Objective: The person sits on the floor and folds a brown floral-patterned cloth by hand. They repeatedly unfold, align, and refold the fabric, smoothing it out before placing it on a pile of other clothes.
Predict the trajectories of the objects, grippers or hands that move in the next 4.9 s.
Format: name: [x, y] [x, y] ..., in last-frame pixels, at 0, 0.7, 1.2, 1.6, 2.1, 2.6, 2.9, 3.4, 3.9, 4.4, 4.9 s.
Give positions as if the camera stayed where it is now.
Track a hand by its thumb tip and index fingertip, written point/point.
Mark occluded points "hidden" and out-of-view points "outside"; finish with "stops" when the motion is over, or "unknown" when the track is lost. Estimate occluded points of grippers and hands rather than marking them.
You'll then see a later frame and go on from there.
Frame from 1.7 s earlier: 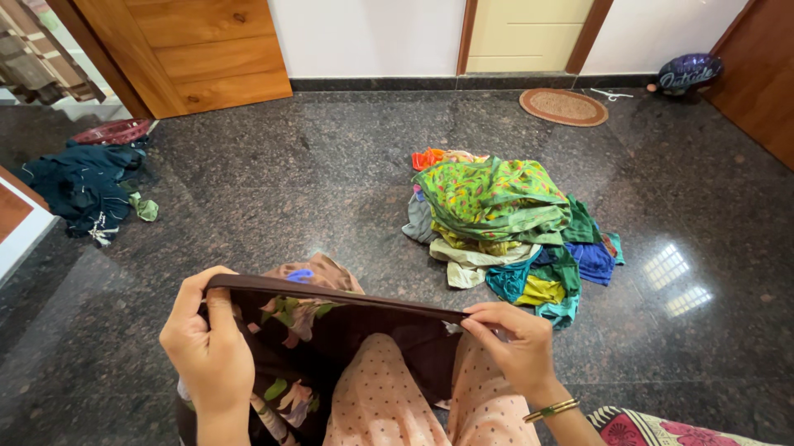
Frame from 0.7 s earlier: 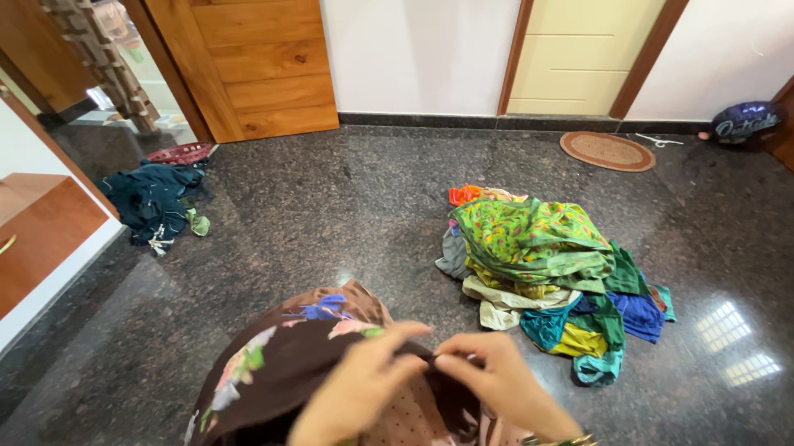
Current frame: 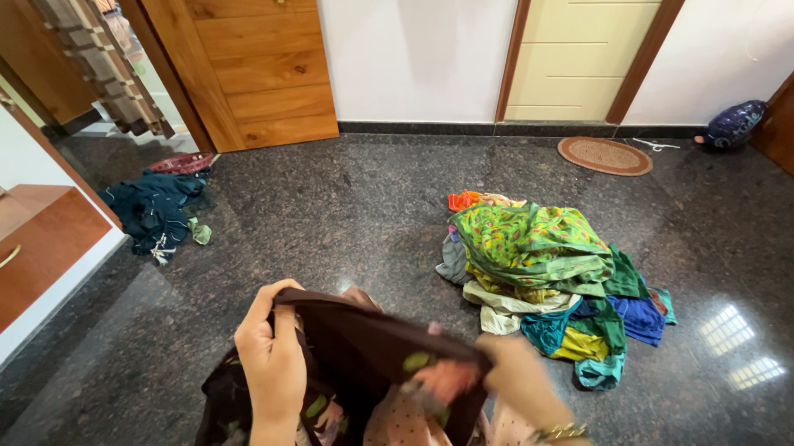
brown floral-patterned cloth: [350, 359] [344, 359] [338, 369] [341, 355] [414, 224] [477, 235] [455, 286] [362, 290] [346, 324] [342, 325] [314, 334]
left hand: [289, 296]/[303, 291] [282, 313]/[290, 305] [230, 326]/[241, 318] [240, 310]/[249, 300] [306, 56]/[315, 48] [360, 88]/[378, 87] [372, 135]/[370, 139] [363, 287]/[378, 299] [357, 349]/[360, 345] [347, 387]/[341, 375] [248, 389]/[247, 375]
right hand: [488, 374]/[472, 354] [518, 381]/[518, 361] [535, 355]/[540, 348] [548, 327]/[554, 321] [688, 148]/[697, 135] outside [624, 204]/[616, 200] [414, 326]/[411, 319] [393, 357]/[391, 351] [355, 382]/[350, 371] [338, 395]/[328, 368]

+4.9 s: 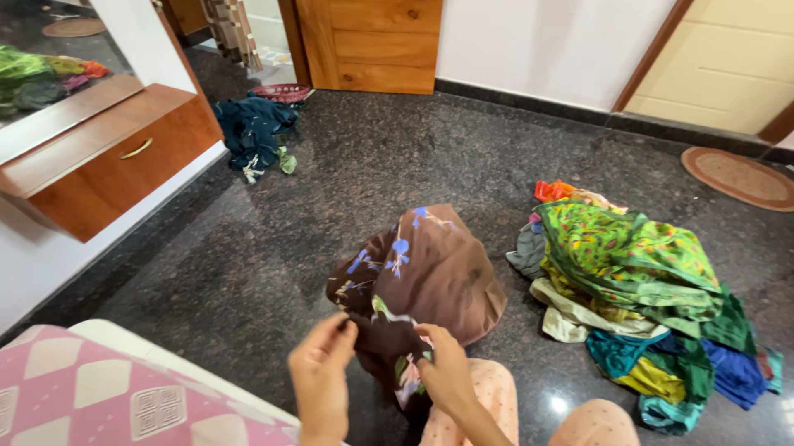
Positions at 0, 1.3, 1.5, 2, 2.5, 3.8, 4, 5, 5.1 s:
brown floral-patterned cloth: [412, 297] [305, 388] [358, 306] [591, 333] [603, 374] [462, 352] [444, 375] [423, 383] [427, 377]
left hand: [349, 329]/[348, 315] outside [37, 239]/[28, 237] [369, 110]/[376, 112] [604, 263]/[623, 263] [286, 276]/[277, 283] [264, 315]/[258, 317] [319, 288]/[321, 280] [316, 293]/[318, 283]
right hand: [418, 361]/[414, 332] [467, 339]/[462, 331] [598, 282]/[594, 270] [668, 383]/[686, 372] [550, 315]/[558, 281] outside outside [506, 357]/[519, 334] [511, 361]/[521, 337]

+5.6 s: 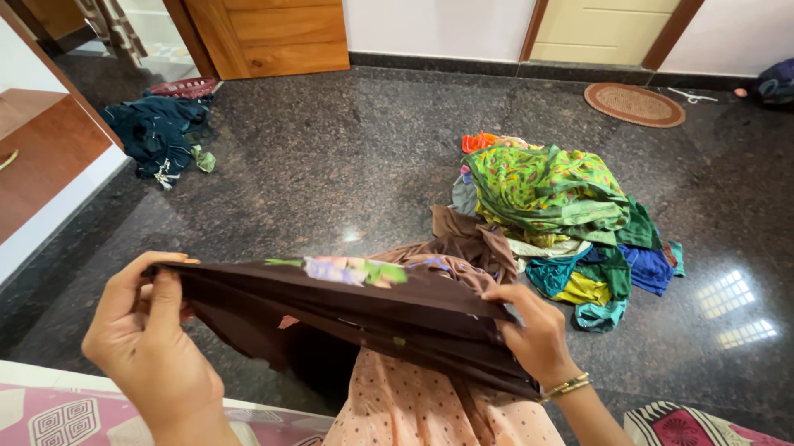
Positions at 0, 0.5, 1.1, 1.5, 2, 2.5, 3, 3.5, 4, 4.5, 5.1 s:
left hand: [174, 265]/[173, 255] [177, 268]/[177, 258] [170, 271]/[171, 263] [170, 276]/[171, 267] [170, 273]/[172, 264] [170, 277]/[172, 267] [159, 278]/[161, 273] [160, 278]/[163, 273] [162, 277]/[164, 272] [150, 280]/[154, 273] [158, 280]/[160, 275]
right hand: [497, 315]/[492, 293] [484, 284]/[477, 275] [441, 339]/[447, 325] [447, 331]/[450, 323] [470, 324]/[475, 319] [476, 317]/[471, 307] [451, 363]/[455, 349] [470, 339]/[474, 333] [481, 330]/[480, 322] [458, 375]/[458, 367] [482, 339]/[486, 331]

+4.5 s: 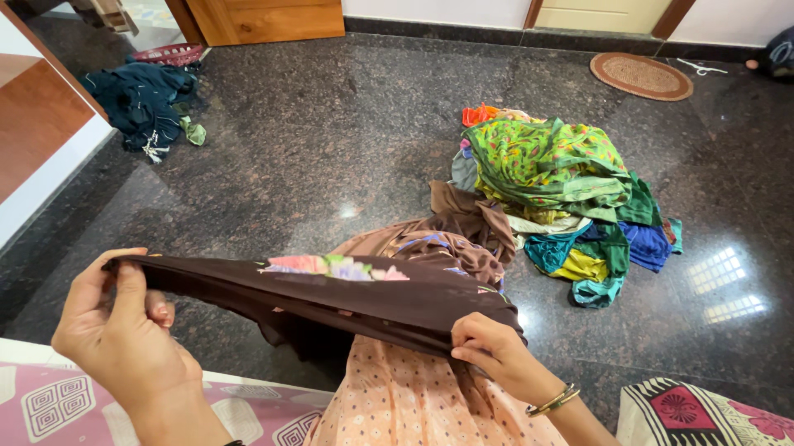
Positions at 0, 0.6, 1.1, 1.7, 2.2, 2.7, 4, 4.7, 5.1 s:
brown floral-patterned cloth: [360, 300] [349, 292] [376, 244] [356, 244] [453, 283] [381, 253] [379, 310] [362, 285] [382, 309]
left hand: [131, 254]/[135, 247] [140, 254]/[142, 249] [184, 180]/[185, 167] [99, 129]/[107, 130] [454, 241]/[461, 230] [262, 167]/[275, 159] [176, 258]/[204, 253] [192, 252]/[215, 247] [175, 250]/[202, 247]
right hand: [456, 350]/[456, 342] [480, 314]/[484, 307] [593, 180]/[596, 172] [507, 230]/[499, 229] [461, 250]/[457, 236] [470, 281]/[468, 254] [416, 369]/[418, 327] [557, 305]/[550, 290] [481, 391]/[480, 381]

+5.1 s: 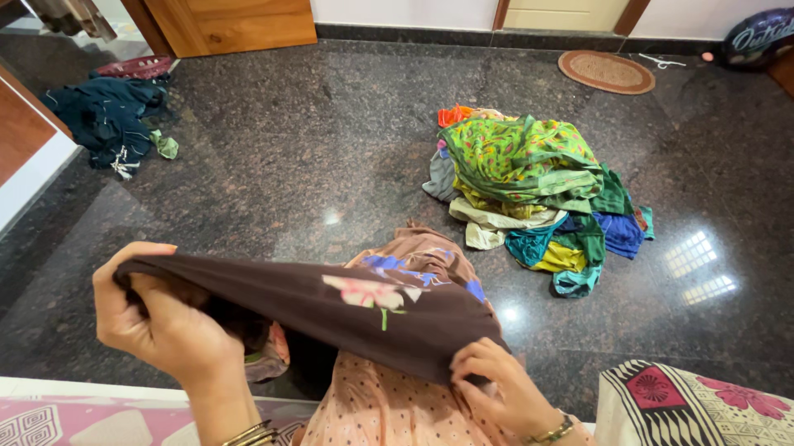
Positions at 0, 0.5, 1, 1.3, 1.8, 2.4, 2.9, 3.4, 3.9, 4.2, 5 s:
brown floral-patterned cloth: [360, 310] [346, 308] [348, 305] [336, 298] [330, 307] [333, 306] [332, 305] [327, 305] stops
left hand: [144, 261]/[172, 257] [137, 256]/[168, 258] [157, 255]/[182, 252] [155, 261]/[174, 256] [140, 263]/[170, 267] [140, 262]/[169, 267] [141, 258]/[171, 265] [146, 261]/[167, 258] [142, 262]/[162, 258] [135, 261]/[153, 258] [134, 265]/[154, 261]
right hand: [464, 386]/[463, 376] [410, 356]/[415, 335] [484, 269]/[478, 259] [428, 279]/[434, 261] [394, 333]/[395, 307] [437, 306]/[429, 296] [413, 335]/[421, 318] [438, 314]/[443, 308] [441, 302]/[437, 289] [435, 317]/[432, 308] [431, 322]/[437, 319]

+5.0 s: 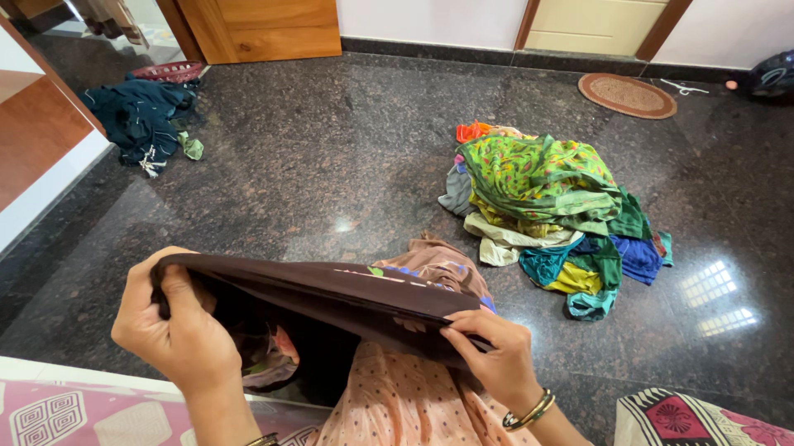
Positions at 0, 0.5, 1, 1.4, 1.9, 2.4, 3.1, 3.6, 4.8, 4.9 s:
brown floral-patterned cloth: [345, 310] [342, 310] [341, 307] [333, 306] [355, 311] [353, 319] [386, 267] [386, 309] [376, 319] [376, 319]
left hand: [173, 259]/[192, 256] [165, 261]/[184, 257] [164, 262]/[180, 259] [183, 257]/[194, 252] [217, 259]/[226, 261] [448, 307]/[460, 288] [218, 246]/[236, 245] [261, 241]/[278, 233] [245, 251]/[262, 248] [245, 251]/[263, 248]
right hand: [449, 332]/[455, 329] [443, 334]/[447, 324] [430, 346]/[436, 336] [476, 306]/[481, 299] [523, 306]/[520, 306] [442, 298]/[440, 294] [617, 206]/[611, 196] [553, 404]/[537, 396] [412, 366]/[422, 355] [410, 361]/[420, 350]

